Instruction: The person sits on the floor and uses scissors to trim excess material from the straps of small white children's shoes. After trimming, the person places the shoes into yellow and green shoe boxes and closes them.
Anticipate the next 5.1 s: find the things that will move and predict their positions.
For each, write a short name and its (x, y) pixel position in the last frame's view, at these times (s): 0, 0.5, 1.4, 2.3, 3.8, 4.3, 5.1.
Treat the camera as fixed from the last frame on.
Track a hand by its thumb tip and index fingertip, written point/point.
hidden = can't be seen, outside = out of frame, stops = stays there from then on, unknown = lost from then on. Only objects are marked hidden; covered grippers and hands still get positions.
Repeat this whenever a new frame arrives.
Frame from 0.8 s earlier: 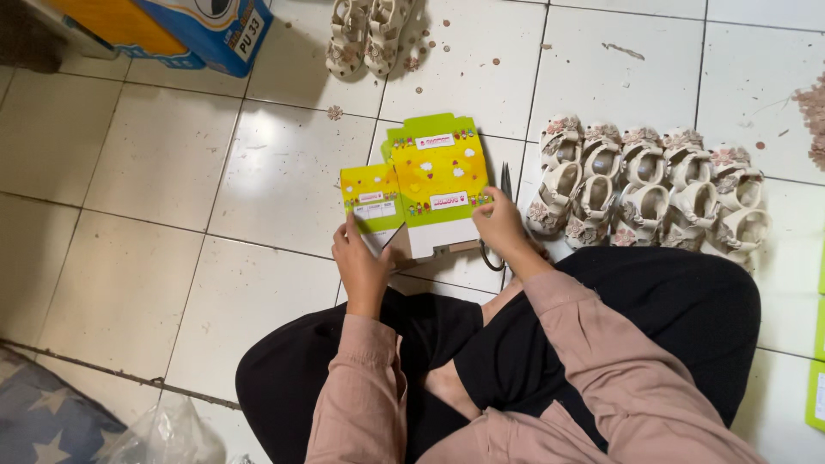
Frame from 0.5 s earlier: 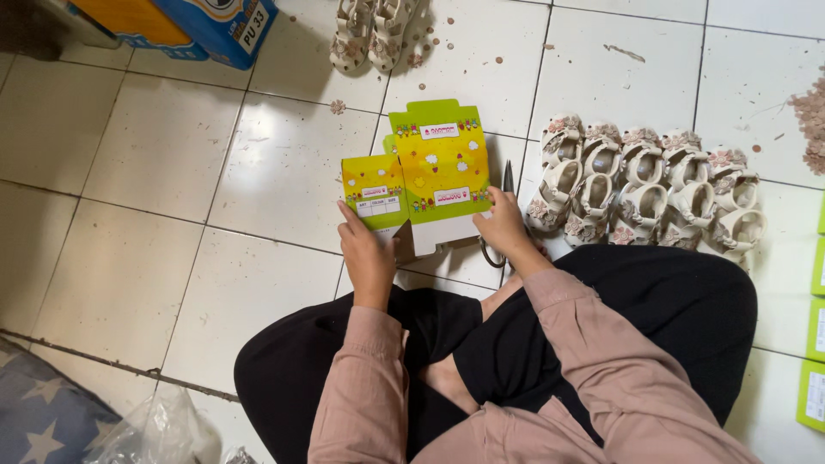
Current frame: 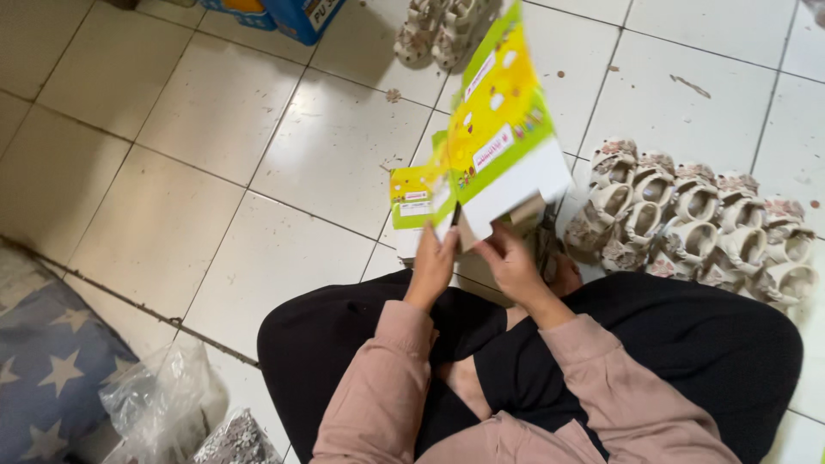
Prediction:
yellow and green shoe box: (496, 142) (479, 146) (462, 211) (465, 202) stops
white child's shoe with flowers: (452, 41) (452, 41) (452, 41) (452, 41) (456, 26) (482, 39) (503, 56)
white child's shoe with flowers: (474, 9) (474, 9) (474, 9) (474, 9) (474, 9) outside (540, 16)
left hand: (454, 231)/(438, 211) (469, 242)/(436, 194) (442, 222)/(401, 180) (420, 214)/(413, 202) (371, 186)/(374, 178) (374, 186)/(378, 180) (377, 179)/(380, 172)
right hand: (473, 243)/(477, 217) (565, 159)/(552, 153) (471, 211)/(495, 168) (496, 217)/(499, 187) (457, 42)/outside (482, 51)/(493, 38) (499, 53)/(517, 47)

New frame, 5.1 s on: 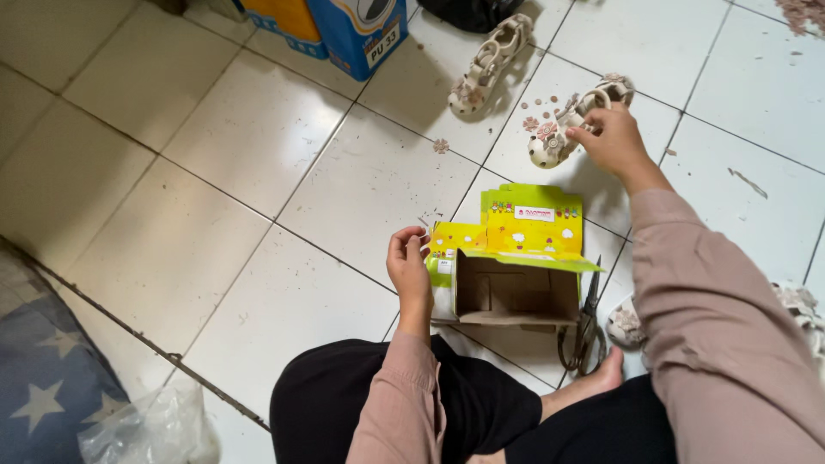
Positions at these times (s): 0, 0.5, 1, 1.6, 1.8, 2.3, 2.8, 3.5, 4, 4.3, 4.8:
white child's shoe with flowers: (565, 131) (501, 80) (470, 70) (578, 350) (515, 406) (513, 342) (502, 336) (481, 338) (468, 325) (465, 322) (463, 321)
white child's shoe with flowers: (478, 81) (478, 81) (473, 103) (598, 288) (537, 366) (526, 397) stops
white child's shoe with flowers: (608, 97) (562, 119) (562, 119) (562, 119) (562, 119) (562, 119) (562, 119) (562, 119) hidden hidden hidden
large dark scissors: (585, 322) (585, 322) (585, 322) (585, 322) (585, 322) (585, 322) (585, 318) (647, 323) (575, 459) (570, 455) (564, 448)
left hand: (415, 237)/(420, 230) (417, 242)/(422, 236) (417, 244)/(422, 238) (395, 243)/(400, 236) (396, 263)/(401, 257) (471, 340)/(457, 309) (469, 315)/(529, 299) (462, 378)/(504, 290) (478, 376)/(482, 279) (480, 373)/(475, 273) (478, 370)/(470, 273)
right hand: (562, 128)/(580, 123) (517, 62)/(523, 71) (474, 96)/(475, 79) (697, 370)/(637, 327) (584, 396)/(558, 369) (554, 357)/(533, 353) (582, 319)/(585, 317) (632, 334)/(630, 322) outside/(547, 443) outside/(549, 444) outside/(559, 430)

